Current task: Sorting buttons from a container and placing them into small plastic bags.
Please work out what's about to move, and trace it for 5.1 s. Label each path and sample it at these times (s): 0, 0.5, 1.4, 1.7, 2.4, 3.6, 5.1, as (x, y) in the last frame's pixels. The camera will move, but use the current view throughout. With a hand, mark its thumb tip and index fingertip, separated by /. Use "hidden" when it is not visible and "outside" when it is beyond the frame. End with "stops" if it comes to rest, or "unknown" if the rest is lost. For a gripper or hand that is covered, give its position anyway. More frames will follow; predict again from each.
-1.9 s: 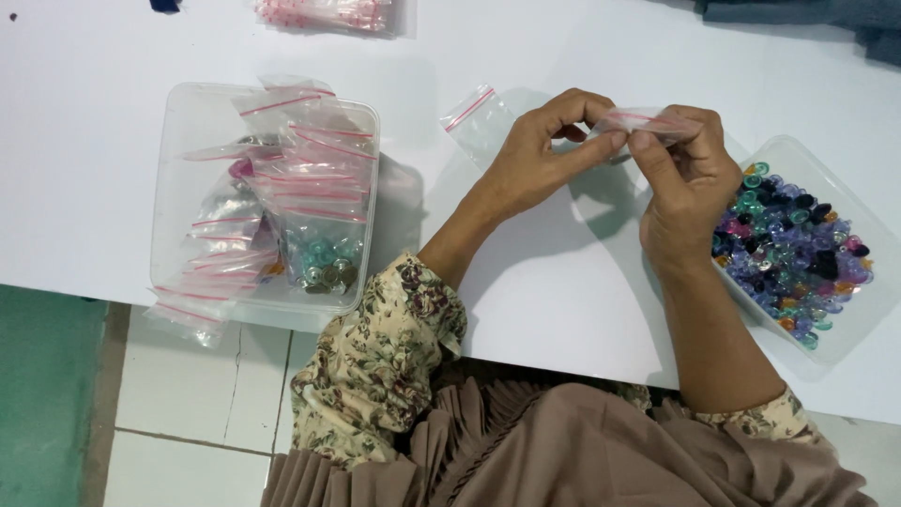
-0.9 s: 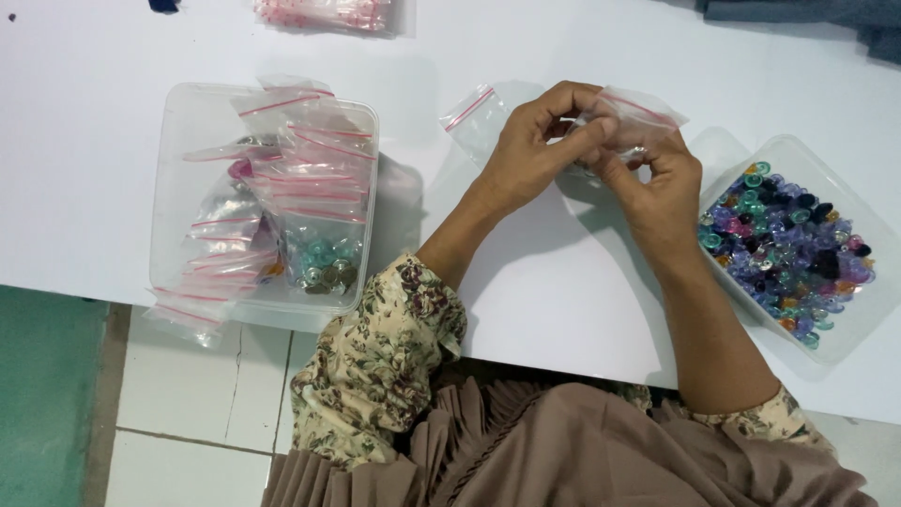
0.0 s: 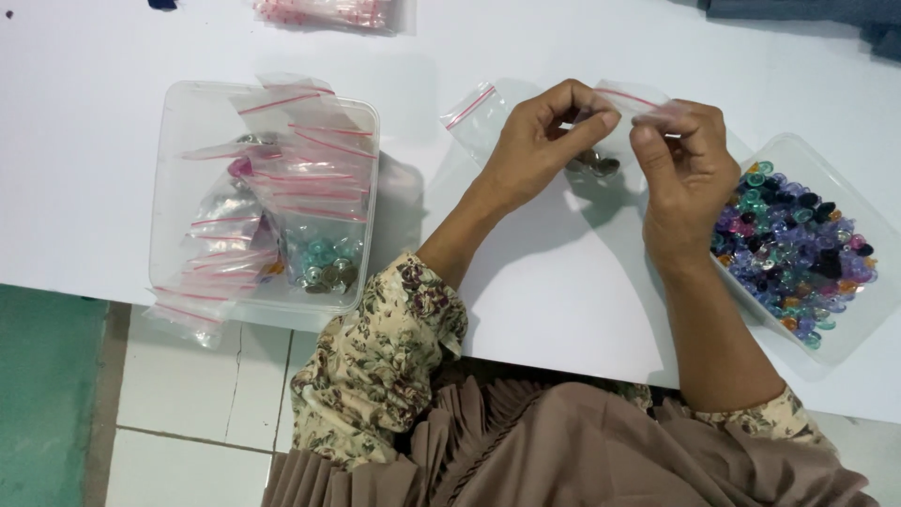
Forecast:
zip bag of dark metallic buttons: (619, 132) (627, 137) (624, 143) (622, 143) (635, 149) (614, 127) (264, 121)
left hand: (612, 116)/(610, 123) (621, 131)/(616, 136) (616, 123)/(616, 128) (618, 130)/(617, 133) (615, 126)/(626, 120) (602, 124)/(599, 126) (275, 185)/(250, 138)
right hand: (641, 125)/(645, 126) (640, 128)/(648, 126) (655, 130)/(652, 134) (642, 132)/(642, 134) (583, 161)/(600, 135) (584, 152)/(587, 157) (257, 99)/(252, 83)

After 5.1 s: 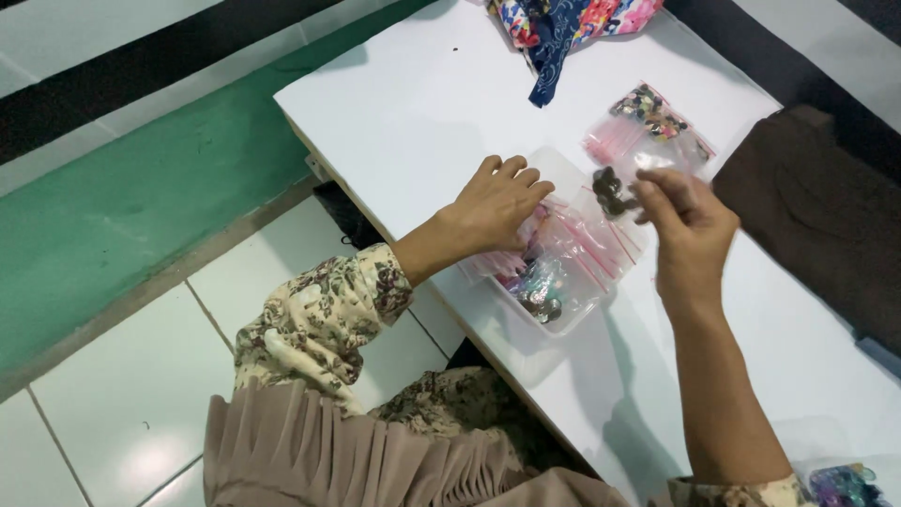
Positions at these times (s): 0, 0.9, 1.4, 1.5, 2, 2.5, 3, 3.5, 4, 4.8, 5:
zip bag of dark metallic buttons: (619, 194) (576, 218) (588, 217) stops
left hand: (544, 222)/(549, 189) (548, 241)/(575, 206) outside/(851, 494) outside/(874, 499) outside/(823, 471) outside outside/(862, 494) outside outside outside outside
right hand: (640, 185)/(643, 177) (601, 221)/(596, 197) (873, 499)/(881, 475) outside outside outside outside outside outside outside outside

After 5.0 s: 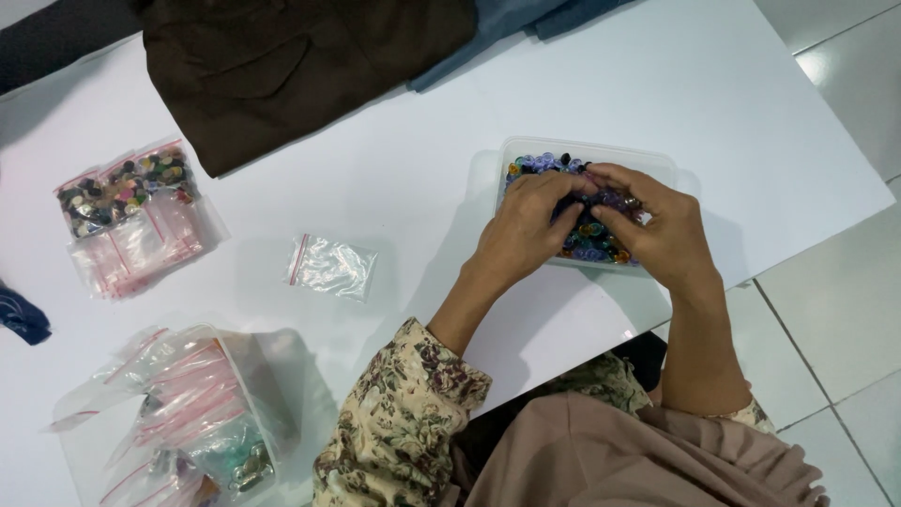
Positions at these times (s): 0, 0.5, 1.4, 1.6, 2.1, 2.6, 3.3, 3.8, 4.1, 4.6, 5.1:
purple button: hidden hidden (431, 214) (413, 232) (416, 233) (407, 253) stops
purple button: hidden hidden (571, 172) (456, 226) (426, 224) (423, 238) stops
purple button: hidden hidden hidden hidden hidden hidden (622, 176) (424, 278) (430, 285) (435, 278) (441, 272)
left hand: (579, 205)/(592, 185) (577, 200)/(595, 181) (422, 227)/(439, 219) (405, 255)/(415, 237) (408, 254)/(416, 225) (554, 212)/(566, 200) (588, 207)/(578, 188) (414, 291)/(411, 274) (430, 299)/(420, 279) (500, 229)/(501, 217) (515, 192)/(524, 201)
right hand: (595, 211)/(594, 169) (609, 207)/(601, 155) (573, 182)/(565, 151) (446, 238)/(427, 219) (430, 244)/(419, 231) (595, 210)/(589, 195) (627, 182)/(630, 171) (424, 284)/(416, 285) (430, 286)/(419, 285) (544, 192)/(537, 183) (547, 183)/(531, 178)

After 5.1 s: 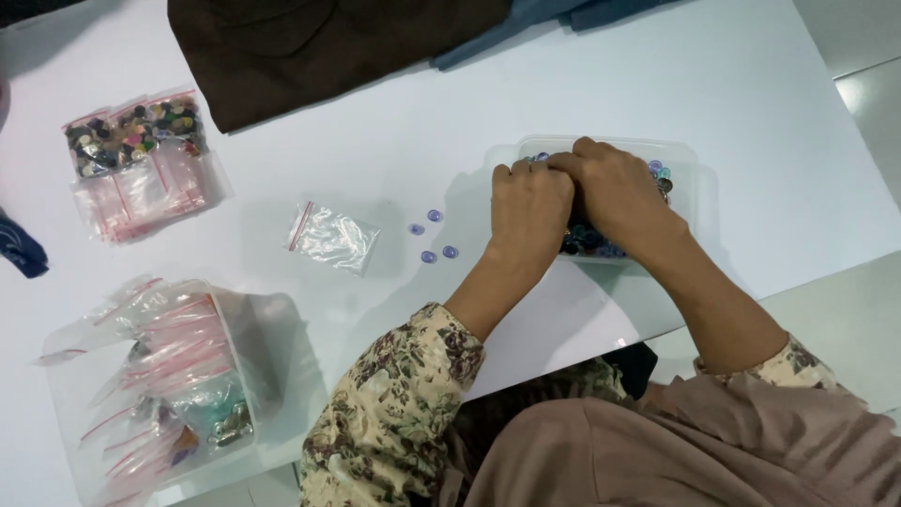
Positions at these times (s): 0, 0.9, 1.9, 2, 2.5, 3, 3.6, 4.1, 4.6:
purple button: hidden (561, 199) (444, 295) stops
purple button: hidden (577, 197) (456, 293) stops
left hand: (536, 182)/(544, 193) (559, 209)/(562, 195) (432, 307)/(428, 283) (441, 288)/(442, 264) (534, 204)/(542, 216) (538, 207)/(536, 196) (400, 205)/(393, 196) (388, 200)/(384, 190) (464, 208)/(465, 197)
right hand: (570, 177)/(554, 170) (593, 207)/(575, 190) (467, 305)/(454, 284) (498, 286)/(485, 270) (597, 214)/(575, 200) (582, 195)/(578, 184) (409, 202)/(397, 199) (411, 200)/(396, 190) (501, 209)/(486, 198)

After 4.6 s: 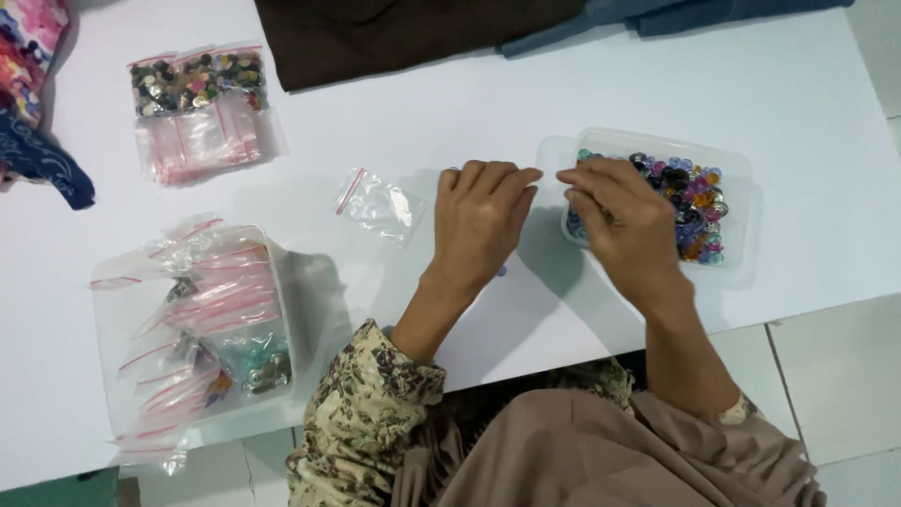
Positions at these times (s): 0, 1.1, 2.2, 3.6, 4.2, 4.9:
small clear zip bag with red seal: (380, 206) (380, 206) (380, 206) (389, 215) (431, 236) (448, 274)
left hand: (530, 184)/(535, 173) (612, 185)/(613, 193) (490, 306)/(483, 293) (442, 261)/(421, 229) (412, 265)/(422, 257) (371, 314)/(379, 322)
right hand: (572, 188)/(560, 174) (664, 194)/(659, 168) (506, 302)/(496, 293) (540, 276)/(534, 268) (539, 278)/(532, 275) (490, 272)/(484, 244)

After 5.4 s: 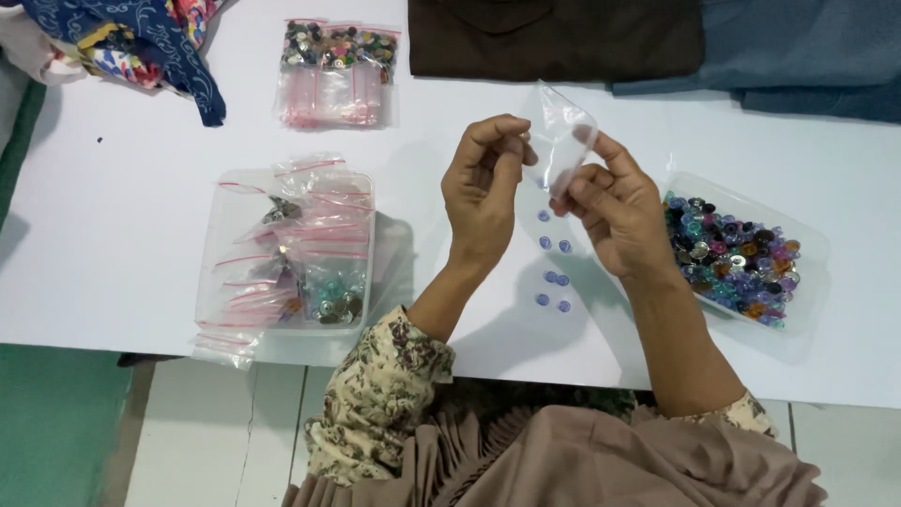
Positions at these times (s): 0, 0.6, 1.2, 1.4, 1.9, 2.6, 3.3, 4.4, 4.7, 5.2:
small clear zip bag with red seal: (559, 138) (543, 176) (538, 176) (538, 172) (514, 166) (529, 174) (530, 179) (495, 157) (497, 158) (536, 185)
purple button: (543, 215) (543, 215) (543, 215) (543, 215) (543, 215) (543, 215) (543, 215) (543, 215) (538, 220) (547, 186)
purple button: (566, 209) (566, 209) (566, 209) (566, 209) (566, 209) (566, 209) hidden hidden (550, 220) (557, 191)
purple button: (547, 182) (547, 182) (547, 182) (547, 182) (547, 182) (553, 178) (541, 183) (487, 178) hidden hidden
purple button: (563, 185) (563, 185) (563, 185) (563, 185) (563, 185) (568, 182) (545, 185) (490, 179) hidden hidden
left hand: (515, 144)/(525, 126) (541, 178)/(532, 174) (536, 175)/(524, 182) (546, 198)/(531, 155) (523, 181)/(510, 136) (528, 191)/(524, 143) (529, 195)/(531, 148) (520, 172)/(495, 129) (522, 170)/(496, 130) (527, 194)/(536, 156)
right hand: (572, 185)/(580, 131) (569, 167)/(550, 156) (527, 201)/(547, 179) (533, 193)/(545, 188) (569, 168)/(569, 145) (555, 179)/(554, 166) (547, 183)/(542, 170) (547, 211)/(551, 187) (542, 224)/(531, 215) (552, 190)/(550, 170)

